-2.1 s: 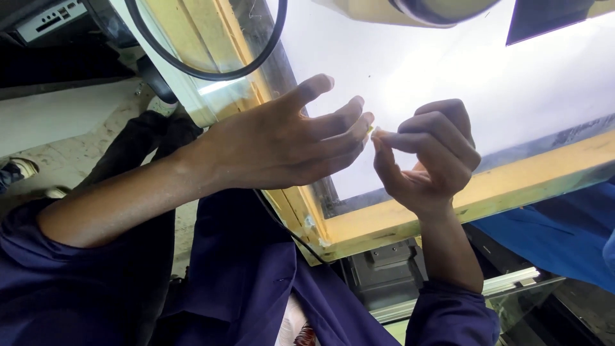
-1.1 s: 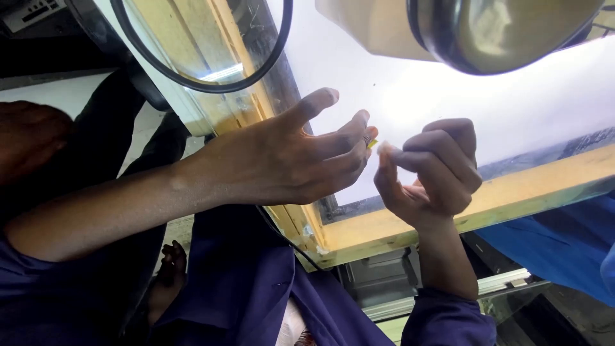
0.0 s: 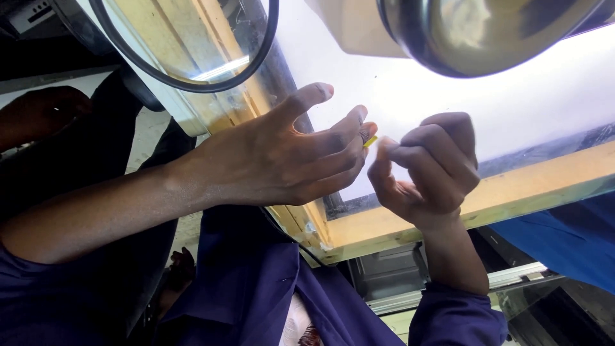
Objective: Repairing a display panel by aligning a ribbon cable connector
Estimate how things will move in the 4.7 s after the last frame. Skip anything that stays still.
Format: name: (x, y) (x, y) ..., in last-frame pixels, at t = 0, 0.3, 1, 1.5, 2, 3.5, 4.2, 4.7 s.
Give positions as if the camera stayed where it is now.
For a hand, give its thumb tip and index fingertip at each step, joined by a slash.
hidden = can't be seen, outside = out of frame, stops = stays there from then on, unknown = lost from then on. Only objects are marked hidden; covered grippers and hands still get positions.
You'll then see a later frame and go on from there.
small white cotton wad: (382, 142) (382, 144) (375, 143) (375, 142) (381, 148) (356, 163) stops
left hand: (336, 143)/(365, 142) (325, 133)/(365, 141) (332, 141)/(365, 141) (326, 131)/(364, 140) (331, 140)/(363, 139) (334, 162)/(336, 161) (334, 160)/(330, 163) (337, 161)/(328, 165)
right hand: (386, 139)/(385, 156) (384, 140)/(385, 159) (382, 140)/(383, 159) (382, 140)/(382, 157) (385, 139)/(387, 157) (361, 160)/(361, 174) (363, 160)/(363, 177) (364, 164)/(363, 178)

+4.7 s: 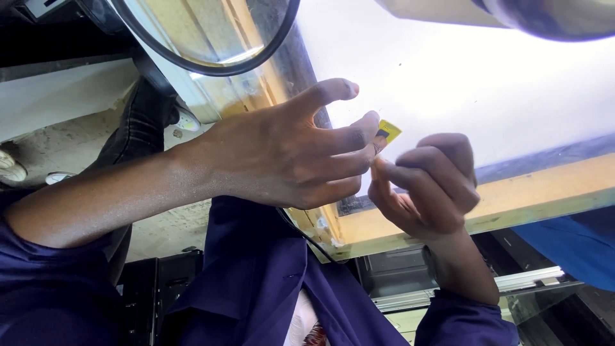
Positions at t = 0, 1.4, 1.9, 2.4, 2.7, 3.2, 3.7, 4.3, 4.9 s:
yellow ribbon connector film: (385, 135) (384, 136) (383, 136) (381, 137) (381, 138) (381, 138) (381, 138) (375, 149) (369, 151)
left hand: (355, 153)/(346, 158) (358, 153)/(348, 159) (354, 152)/(351, 159) (355, 152)/(361, 151) (354, 143)/(359, 146) (356, 146)/(355, 145) (355, 147)/(359, 148) (332, 176)/(336, 167) (325, 175)/(323, 170)

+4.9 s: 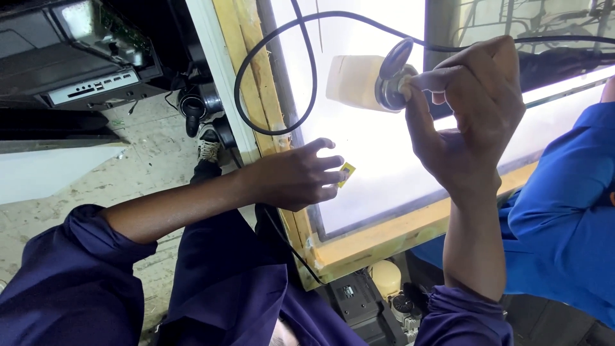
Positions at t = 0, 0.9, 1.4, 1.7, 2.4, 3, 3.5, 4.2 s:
small white cotton wad: (406, 86) (358, 178) (345, 185) stops
left hand: (324, 187)/(320, 187) (327, 179)/(320, 184) (334, 179)/(330, 177) (336, 181)/(331, 174) (335, 177)/(328, 178) stops
right hand: (409, 77)/(419, 90) (361, 175)/(366, 183) (347, 182)/(350, 193) stops

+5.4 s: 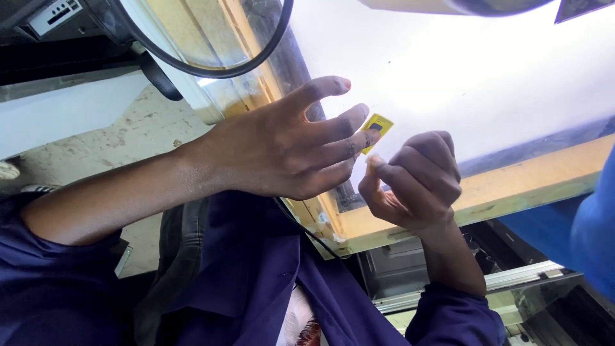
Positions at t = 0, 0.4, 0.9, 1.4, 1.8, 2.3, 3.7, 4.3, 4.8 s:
small white cotton wad: (373, 160) (372, 159) (368, 152) (375, 159) (369, 152) (378, 159) (387, 137) (389, 146) (391, 143)
left hand: (356, 150)/(352, 144) (358, 147)/(352, 144) (361, 155)/(371, 135) (361, 152)/(369, 136) (362, 154)/(373, 134) (363, 158)/(377, 134) (350, 141)/(369, 145) (345, 133)/(374, 140) (349, 130)/(377, 135)
right hand: (377, 155)/(380, 173) (372, 153)/(374, 169) (374, 151)/(378, 170) (378, 151)/(381, 172) (372, 151)/(373, 165) (382, 153)/(382, 170) (390, 133)/(390, 151) (395, 135)/(393, 158) (395, 136)/(395, 156)

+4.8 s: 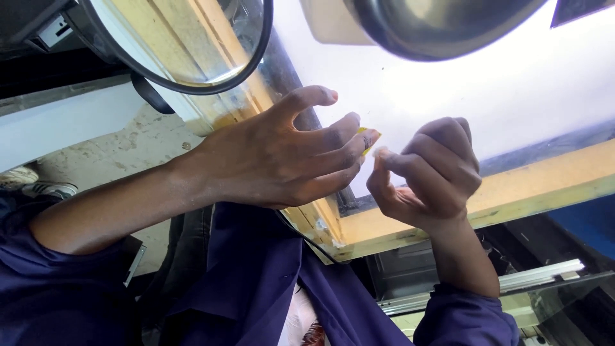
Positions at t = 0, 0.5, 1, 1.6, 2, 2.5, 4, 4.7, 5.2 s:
small white cotton wad: (381, 153) (379, 150) (377, 145) (381, 146) (379, 142) (381, 141) (390, 142) (379, 140) (388, 142)
left hand: (337, 140)/(365, 145) (343, 145)/(370, 144) (345, 154)/(366, 142) (350, 158)/(375, 135) (355, 162)/(376, 133) (343, 141)/(370, 138) (346, 148)/(377, 135) stops
right hand: (384, 146)/(385, 165) (385, 142)/(386, 167) (383, 142)/(385, 157) (386, 139)/(385, 160) (382, 135)/(381, 154) (387, 136)/(388, 156) (396, 137)/(400, 163) (387, 138)/(384, 153) (392, 136)/(394, 162)

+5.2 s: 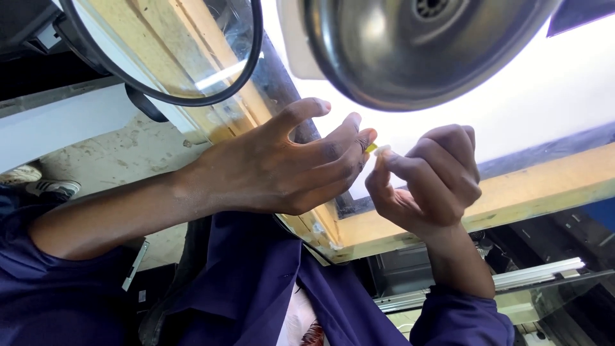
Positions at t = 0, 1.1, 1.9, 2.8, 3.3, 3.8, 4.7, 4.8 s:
left hand: (340, 156)/(371, 142) (329, 144)/(368, 149) (334, 156)/(366, 152) (340, 163)/(369, 154) (342, 159)/(366, 151) (344, 153)/(369, 146) (343, 155)/(372, 141) (342, 159)/(371, 144)
right hand: (387, 145)/(389, 171) (393, 151)/(402, 184) (390, 151)/(394, 181) (391, 149)/(392, 174) (399, 151)/(398, 181) (400, 148)/(402, 172) (382, 146)/(380, 166) (384, 143)/(381, 163)

